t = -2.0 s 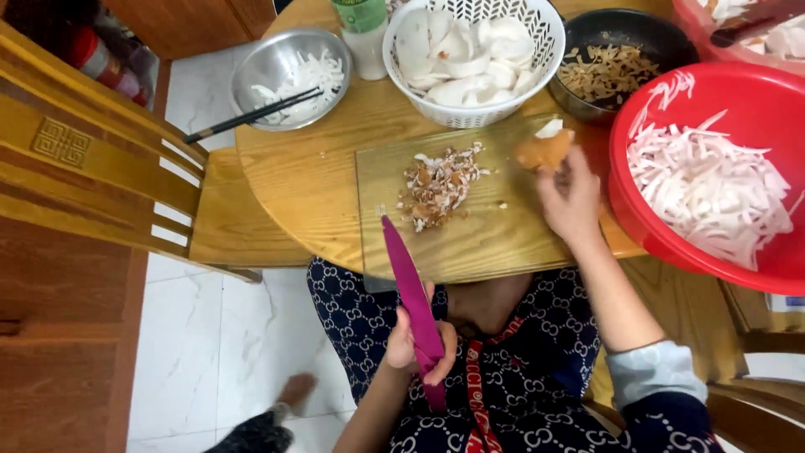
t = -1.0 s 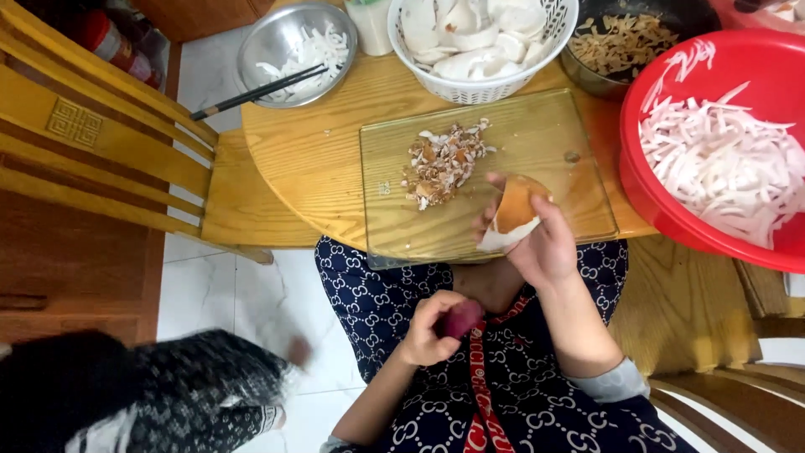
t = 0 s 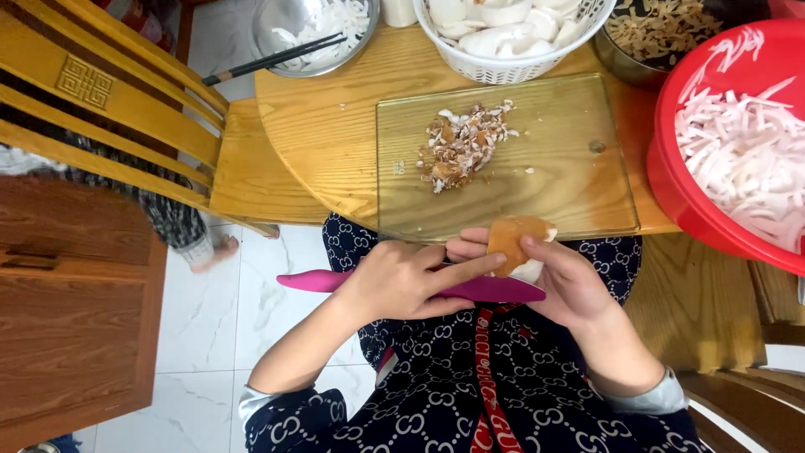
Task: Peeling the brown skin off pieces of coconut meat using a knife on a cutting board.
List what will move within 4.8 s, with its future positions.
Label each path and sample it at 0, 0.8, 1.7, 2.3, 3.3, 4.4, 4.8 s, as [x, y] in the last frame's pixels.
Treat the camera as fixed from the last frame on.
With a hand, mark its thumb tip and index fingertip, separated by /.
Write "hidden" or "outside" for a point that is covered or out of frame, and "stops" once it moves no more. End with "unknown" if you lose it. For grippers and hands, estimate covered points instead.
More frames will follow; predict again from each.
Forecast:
pink kitchen knife: [413, 284] [435, 272] [434, 251] [430, 231] [455, 109] [459, 106] [445, 115]
brown-skinned coconut piece: [519, 247] [520, 238] [527, 227] [527, 208] [523, 61] [534, 86] [537, 86]
left hand: [472, 300]/[497, 262] [486, 292]/[500, 262] [483, 269]/[504, 241] [481, 248]/[507, 219] [481, 121]/[496, 80] [499, 122]/[522, 81] [487, 131]/[507, 89]
right hand: [525, 237]/[466, 234] [553, 224]/[482, 212] [543, 198]/[518, 199] [534, 184]/[511, 190] [534, 32]/[503, 44] [555, 74]/[542, 86] [556, 70]/[547, 88]

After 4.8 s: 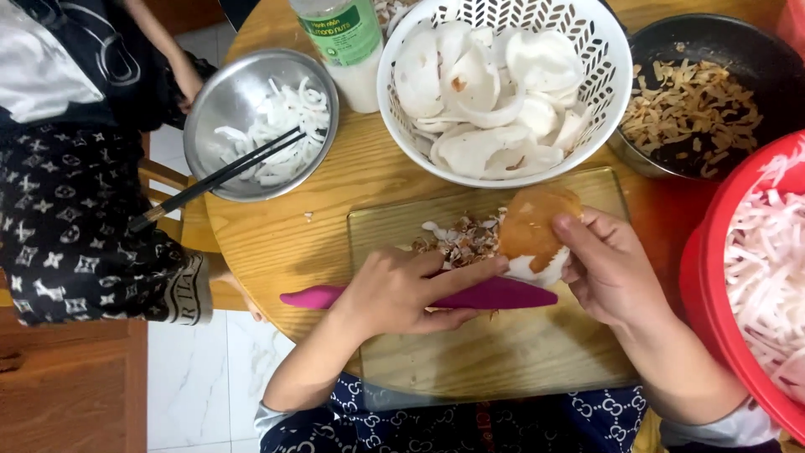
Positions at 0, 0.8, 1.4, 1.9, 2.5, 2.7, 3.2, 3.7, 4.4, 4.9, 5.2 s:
pink kitchen knife: [421, 294] [439, 297] [369, 322] [344, 327] [341, 310] [321, 310] [397, 297] [407, 290] [410, 300] [398, 307] [399, 308]
brown-skinned coconut piece: [536, 234] [535, 222] [535, 214] [535, 208] [538, 200] [539, 197] [521, 225] [506, 228] [500, 236] [508, 242] [508, 245]
left hand: [477, 311]/[499, 266] [484, 314]/[495, 272] [429, 334]/[468, 289] [405, 336]/[442, 277] [425, 285]/[435, 276] [416, 266]/[432, 231] [454, 309]/[471, 267] [457, 305]/[473, 273] [459, 317]/[472, 276] [446, 322]/[467, 274] [448, 321]/[470, 280]

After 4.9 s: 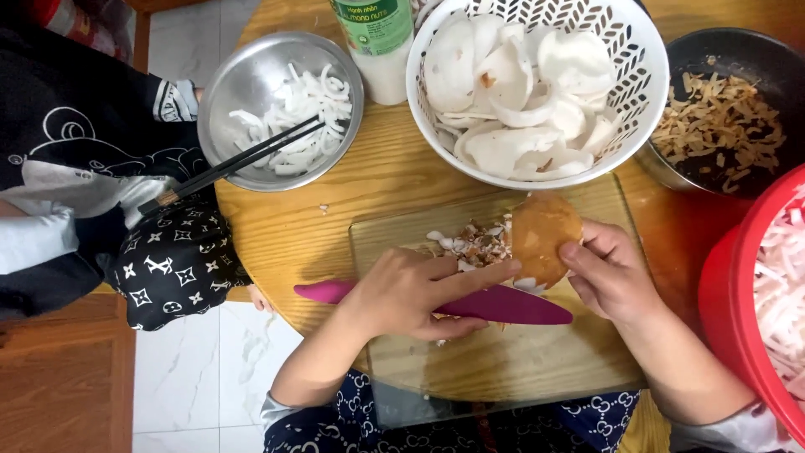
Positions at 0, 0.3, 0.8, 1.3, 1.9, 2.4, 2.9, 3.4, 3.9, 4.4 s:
pink kitchen knife: [438, 299] [439, 300] [444, 305] [444, 305] [440, 307] [431, 308] [441, 314] [416, 282] [435, 261] [422, 282]
brown-skinned coconut piece: [543, 240] [547, 243] [550, 244] [549, 240] [550, 246] [551, 244] [550, 250] [531, 241] [562, 201] [551, 221]
left hand: [486, 317]/[513, 270] [488, 316]/[517, 276] [493, 321]/[522, 285] [495, 328]/[519, 286] [492, 327]/[515, 269] [490, 325]/[515, 273] [492, 334]/[511, 286] [456, 305]/[459, 234] [478, 285]/[491, 263] [488, 295]/[504, 251]
right hand: [564, 238]/[546, 238] [560, 249]/[539, 248] [563, 268]/[542, 262] [565, 269]/[541, 263] [563, 275]/[542, 273] [574, 270]/[551, 268] [565, 278]/[538, 272] [547, 248]/[527, 242] [578, 199]/[566, 206] [567, 211]/[553, 225]

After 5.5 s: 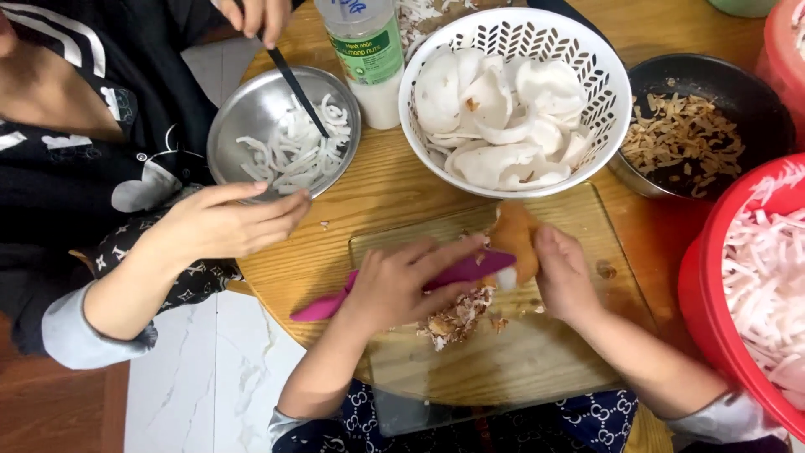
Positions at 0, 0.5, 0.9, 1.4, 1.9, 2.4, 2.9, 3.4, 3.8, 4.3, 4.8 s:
pink kitchen knife: [407, 283] [407, 286] [412, 286] [412, 283] [406, 290] [404, 291] [406, 293] [400, 296] [408, 294] [413, 301] [392, 291]
brown-skinned coconut piece: [513, 243] [512, 217] [502, 228] [510, 233] [497, 243] [507, 240] [505, 247] [499, 245] [513, 246] [506, 247] [534, 208]
left hand: [470, 289]/[481, 244] [474, 292]/[494, 247] [476, 288]/[497, 244] [475, 283]/[497, 250] [473, 294]/[489, 270] [472, 293]/[495, 255] [473, 299]/[491, 272] [470, 296]/[491, 273] [475, 297]/[500, 266] [481, 304]/[495, 274] [463, 283]/[475, 231]
right hand: [545, 227]/[522, 264] [528, 239]/[511, 198] [509, 269]/[496, 231] [507, 281]/[500, 251] [503, 290]/[491, 254] [498, 287]/[487, 265] [502, 287]/[502, 292] [491, 286]/[488, 269] [506, 282]/[502, 283] [501, 281]/[506, 297] [513, 242]/[515, 225]

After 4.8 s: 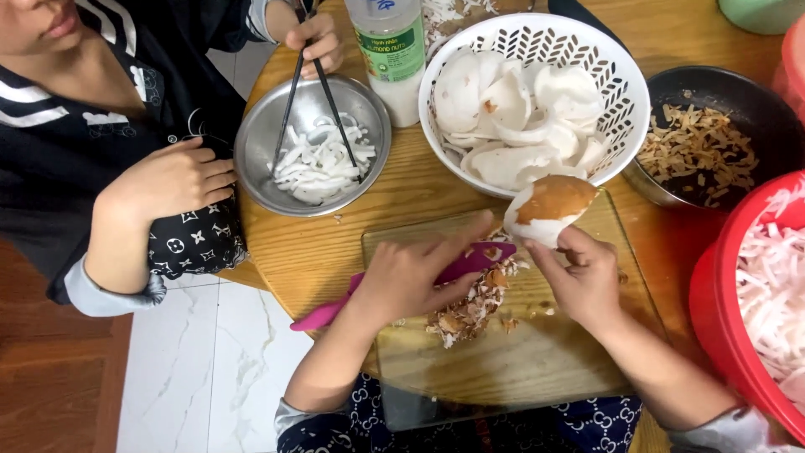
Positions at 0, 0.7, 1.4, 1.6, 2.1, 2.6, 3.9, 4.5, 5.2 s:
pink kitchen knife: [407, 281] [423, 281] [418, 279] [423, 282] [427, 283] [424, 287] [408, 286] [409, 288] [415, 290]
brown-skinned coconut piece: [548, 209] [547, 214] [532, 231] [533, 233] [523, 235] [530, 239] [522, 244] [523, 251] [518, 254]
left hand: [478, 276]/[493, 225] [493, 291]/[522, 254] [491, 284]/[517, 250] [492, 285]/[518, 254] [496, 287]/[507, 260] [497, 297]/[507, 252] [480, 302]/[503, 251] [480, 302]/[508, 263] [485, 307]/[507, 275]
right hand: [526, 242]/[529, 225] [534, 248]/[540, 217] [535, 246]/[516, 230] [533, 244]/[518, 240] [534, 249]/[511, 244] [517, 276]/[512, 265] [527, 280]/[519, 267] [531, 282]/[528, 287] [522, 284]/[537, 305]

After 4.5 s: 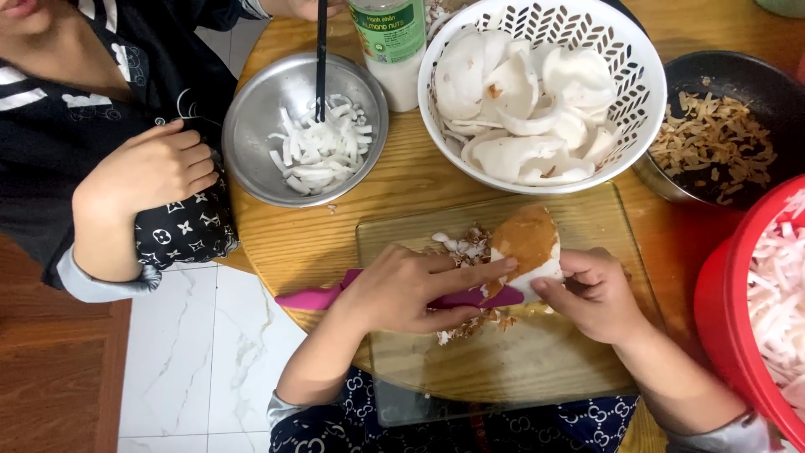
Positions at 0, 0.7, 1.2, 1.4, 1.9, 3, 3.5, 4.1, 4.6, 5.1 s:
pink kitchen knife: [402, 291] [409, 293] [410, 296] [411, 299] [425, 313] [415, 372] [421, 416] [409, 324] [409, 274] [407, 272]
brown-skinned coconut piece: [525, 250] [519, 254] [516, 257] [520, 258] [533, 262] [526, 237] [533, 249] [546, 241] [529, 245] [531, 248]
left hand: [477, 307]/[509, 266] [483, 312]/[507, 279] [486, 315]/[508, 271] [487, 317]/[507, 278] [501, 328]/[511, 282] [492, 314]/[495, 250] [474, 304]/[482, 256] [503, 307]/[532, 251] [499, 300]/[533, 256] [495, 298]/[529, 259]
right hand: [531, 283]/[528, 289] [523, 287]/[537, 309] [518, 291]/[527, 309] [517, 293]/[524, 306] [521, 301]/[514, 310] [526, 270]/[523, 215] [538, 262]/[530, 227] [535, 283]/[534, 262] [529, 287]/[514, 265] [536, 293]/[528, 276]

